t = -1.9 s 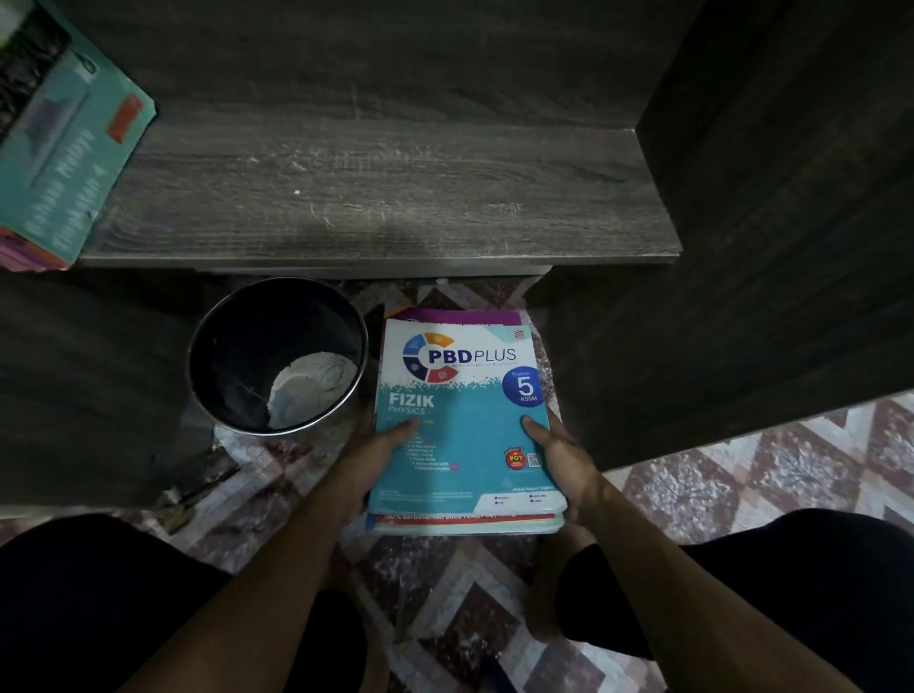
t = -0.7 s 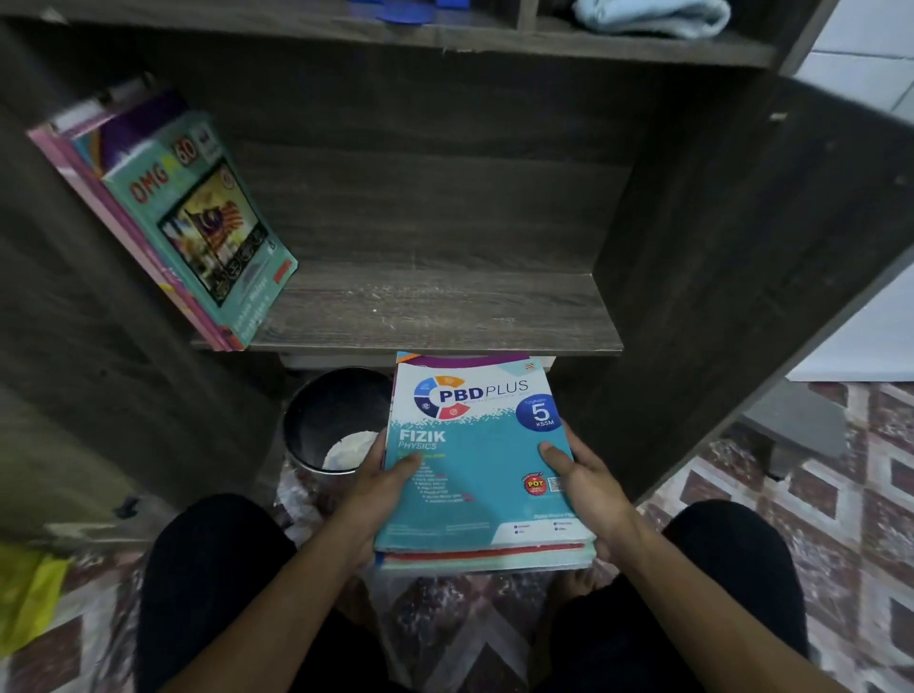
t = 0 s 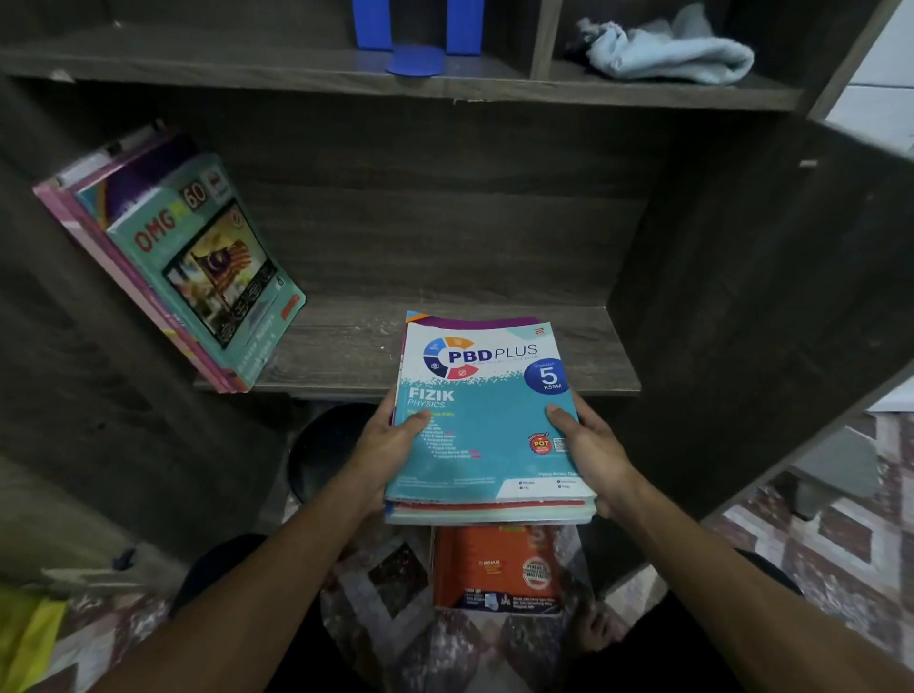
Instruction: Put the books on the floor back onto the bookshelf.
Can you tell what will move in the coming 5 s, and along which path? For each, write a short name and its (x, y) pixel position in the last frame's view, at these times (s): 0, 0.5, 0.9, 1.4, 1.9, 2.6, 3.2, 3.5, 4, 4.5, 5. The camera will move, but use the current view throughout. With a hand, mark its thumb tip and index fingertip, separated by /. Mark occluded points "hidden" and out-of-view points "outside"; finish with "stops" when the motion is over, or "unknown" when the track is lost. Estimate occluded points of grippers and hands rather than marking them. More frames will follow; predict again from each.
teal PBD Plus Fizik book: (483, 409) (484, 355) (485, 348) (485, 351) (477, 350) (402, 298) (235, 242) (239, 262) (233, 257) (224, 257) (222, 260)
purple Buku Nota notebook: (474, 321) (477, 289) (478, 283) (479, 283) (484, 287) (498, 356) (479, 355) stops
teal Strategi Pendidikan Islam book: (488, 506) (488, 450) (488, 442) (489, 447) (448, 448) (498, 447) stops
left hand: (429, 410)/(424, 385) (437, 370)/(436, 355) (441, 364)/(438, 350) (450, 374)/(412, 373) (435, 378)/(436, 371) (363, 356)/(372, 327) (254, 327)/(240, 327) (265, 334)/(231, 355) (238, 348)/(219, 359) (234, 343)/(221, 358) (241, 343)/(232, 373)
right hand: (544, 405)/(541, 393) (535, 369)/(534, 356) (534, 369)/(534, 353) (533, 374)/(531, 359) (545, 365)/(537, 358) (536, 389)/(539, 364) (531, 394)/(537, 362) stops

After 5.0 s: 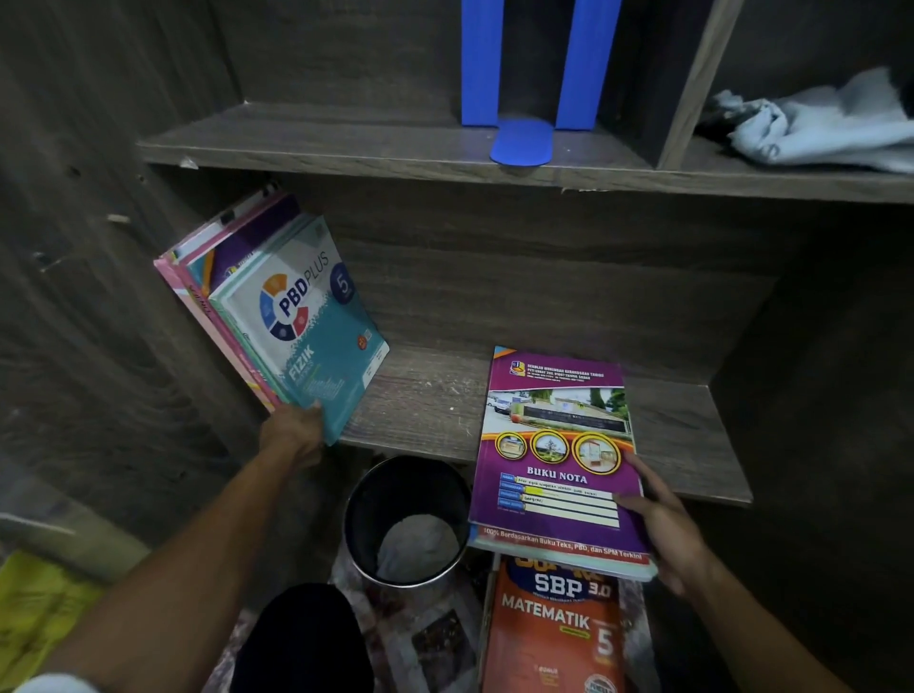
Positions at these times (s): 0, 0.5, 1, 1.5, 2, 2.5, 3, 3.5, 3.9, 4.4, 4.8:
teal PBD Plus Fizik book: (307, 326) (260, 355) stops
purple Buku Nota notebook: (557, 446) (577, 449) (575, 452) (559, 454) (347, 332) (310, 328) (280, 315) (293, 312) (315, 317) stops
teal Strategi Pendidikan Islam book: (561, 546) (560, 547) (624, 488) (588, 461) (557, 458) (558, 463) (558, 460) (558, 460) (556, 459) (544, 453) (531, 457)
green OMG 7.0 Bahasa Melayu book: hidden hidden hidden hidden hidden hidden hidden hidden (627, 486) (631, 493) (614, 468)
left hand: (315, 397)/(304, 423) (507, 472)/(496, 484) (484, 475)/(493, 457) (452, 467)/(458, 445) (338, 427)/(337, 384) (338, 403)/(305, 404) (323, 416)/(295, 418) (320, 401)/(295, 411) (496, 463)/(478, 488) (479, 470)/(473, 467) (472, 476)/(491, 458)
right hand: (613, 499)/(621, 456) (612, 497)/(622, 455) (633, 489)/(634, 459) stops

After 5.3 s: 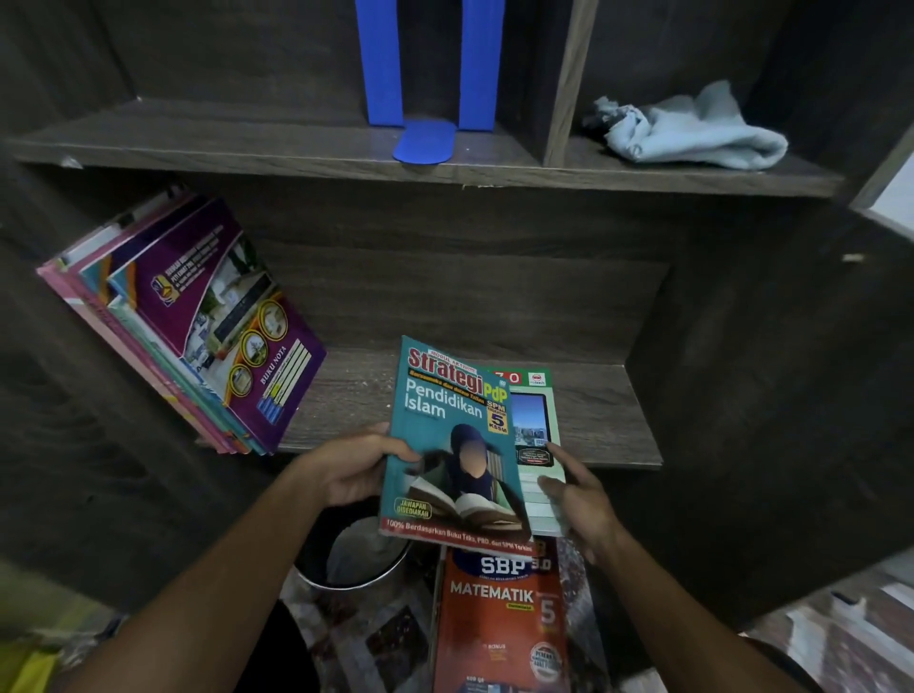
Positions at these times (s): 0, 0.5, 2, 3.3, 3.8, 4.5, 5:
purple Buku Nota notebook: (228, 320) (228, 320) (228, 320) (18, 307) outside outside outside
teal Strategi Pendidikan Islam book: (454, 443) (321, 398) (249, 340) (265, 354) (204, 314) stops
green OMG 7.0 Bahasa Melayu book: (531, 446) (488, 445) stops
left hand: (419, 461)/(432, 435) (284, 436)/(305, 389) (256, 401)/(241, 412) (179, 353)/(113, 290) (127, 340)/(125, 286) (118, 283)/(95, 291) (65, 302)/(53, 314)
right hand: (539, 483)/(541, 444) (527, 495)/(536, 452) (530, 496)/(531, 459) (256, 382)/(239, 354) (205, 373)/(205, 335) (213, 406)/(220, 337) (172, 454)/(217, 341)

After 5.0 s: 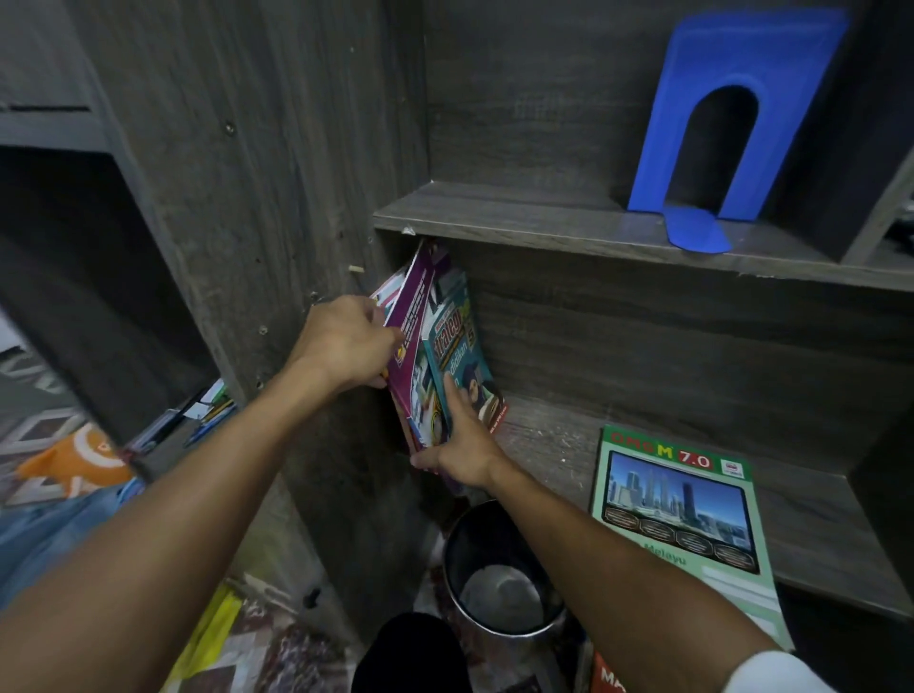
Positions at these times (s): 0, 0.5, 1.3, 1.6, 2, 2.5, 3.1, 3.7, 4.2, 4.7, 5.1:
purple Buku Nota notebook: (416, 343) (400, 359) (482, 406) (488, 369) (463, 360) (457, 349) (460, 377) (473, 363) (476, 362) (375, 402) (318, 405)
teal Strategi Pendidikan Islam book: (461, 357) (431, 398) (431, 398) (431, 398) (431, 398) (431, 398) (431, 398) (431, 398) (431, 398) (459, 379) (448, 381)
left hand: (395, 331)/(389, 339) (380, 348)/(360, 353) (453, 411)/(444, 414) (462, 353)/(457, 362) (433, 342)/(421, 324) (409, 364)/(405, 307) (405, 360)/(405, 321) (416, 345)/(423, 315) (478, 354)/(470, 336) (347, 429)/(335, 449) (308, 445)/(245, 494)
right hand: (409, 462)/(450, 373) (397, 496)/(429, 404) (469, 579)/(485, 489) (469, 483)/(485, 419) (437, 455)/(456, 404) (433, 456)/(454, 404) (419, 344)/(420, 285) (464, 335)/(453, 303) (506, 330)/(479, 292) (421, 324)/(408, 313) (396, 348)/(405, 321)

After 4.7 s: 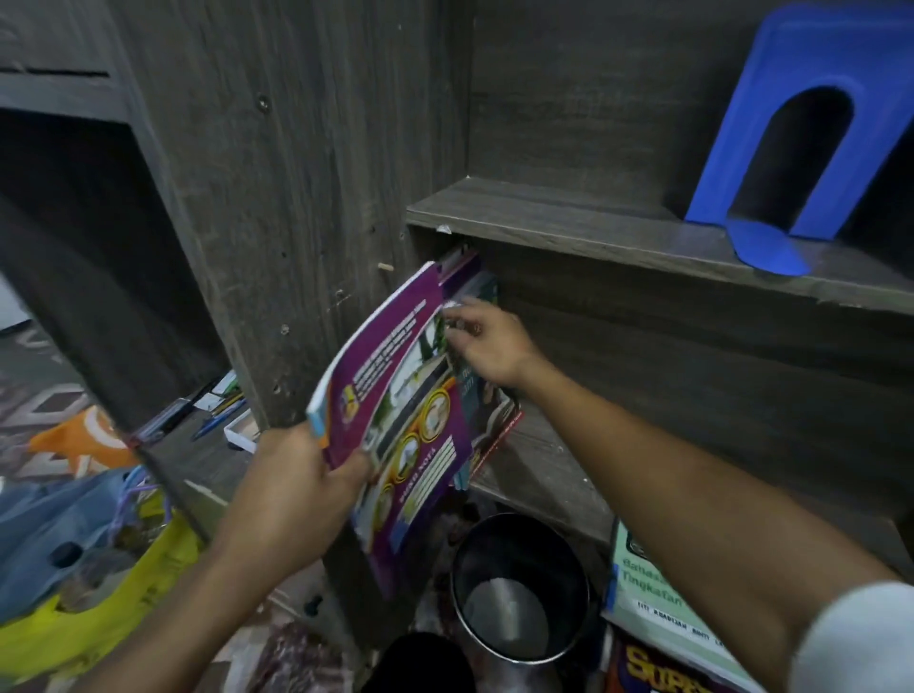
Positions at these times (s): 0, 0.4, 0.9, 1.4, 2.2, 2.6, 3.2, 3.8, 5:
purple Buku Nota notebook: (400, 414) (341, 416) (399, 412) (452, 364) (444, 351) (446, 288) stops
teal Strategi Pendidikan Islam book: (490, 393) (478, 395) (502, 393) (497, 397) (482, 393) (478, 371) stops
green OMG 7.0 Bahasa Melayu book: (664, 593) (664, 593) (664, 593) (664, 593) (664, 593) (664, 593) (664, 593) (664, 593) (730, 569)
left hand: (369, 443)/(357, 468) (327, 462)/(256, 520) (385, 433)/(351, 469) (454, 372)/(439, 356) (437, 404)/(422, 408) (437, 355)/(422, 339) (453, 365)/(440, 325) (447, 393)/(438, 335) (693, 625)/(667, 566)
right hand: (449, 329)/(435, 316) (421, 353)/(432, 324) (494, 360)/(497, 335) (489, 361)/(492, 334) (456, 357)/(458, 330) (441, 457)/(474, 395) (457, 462)/(476, 416) (475, 459)/(470, 445) (774, 660)/(786, 598)

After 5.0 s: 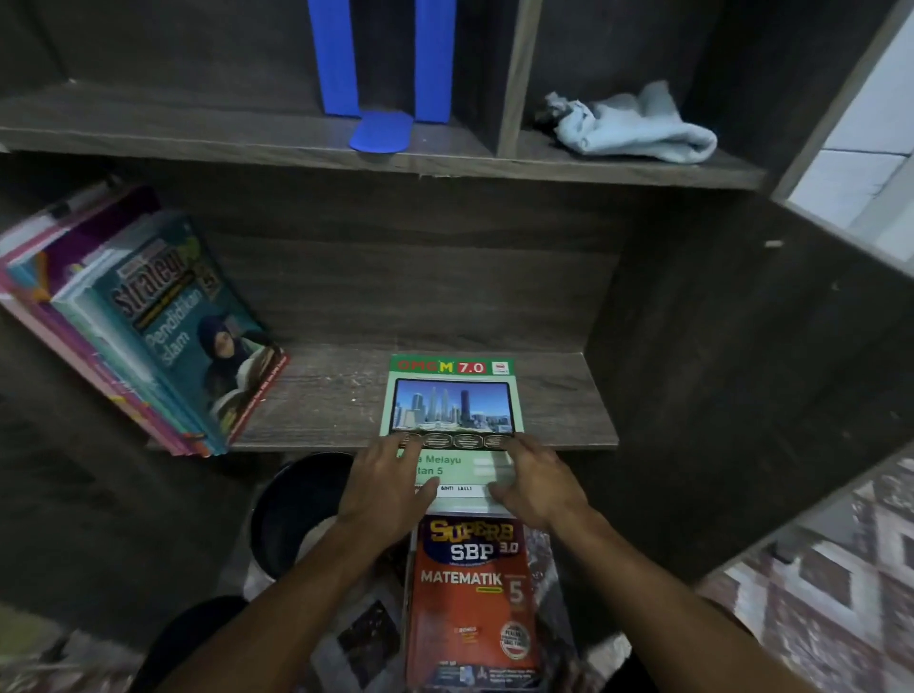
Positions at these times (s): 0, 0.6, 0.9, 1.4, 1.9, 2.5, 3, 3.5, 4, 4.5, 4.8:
green OMG 7.0 Bahasa Melayu book: (451, 429) (454, 429) (454, 428) (454, 426) (442, 432) (431, 390) (241, 324) (216, 324) (199, 333) stops
pink Anjakan Prima Matematik Tambahan book: hidden hidden hidden (408, 506) (505, 395) (515, 412) (451, 435) stops
left hand: (433, 484)/(415, 447) (436, 475)/(410, 442) (436, 479)/(388, 437) (423, 458)/(406, 445) (393, 453)/(404, 449) (380, 429)/(390, 392) (251, 393)/(233, 372) (231, 393)/(210, 398) (224, 414)/(218, 437) (221, 401)/(198, 434) (219, 433)/(210, 445)
right hand: (489, 483)/(499, 434) (486, 468)/(515, 436) (490, 469)/(517, 430) (525, 460)/(518, 436) (520, 469)/(516, 442) (506, 467)/(513, 440) (504, 472)/(509, 440) (504, 479)/(507, 446) (500, 477)/(510, 434) stops

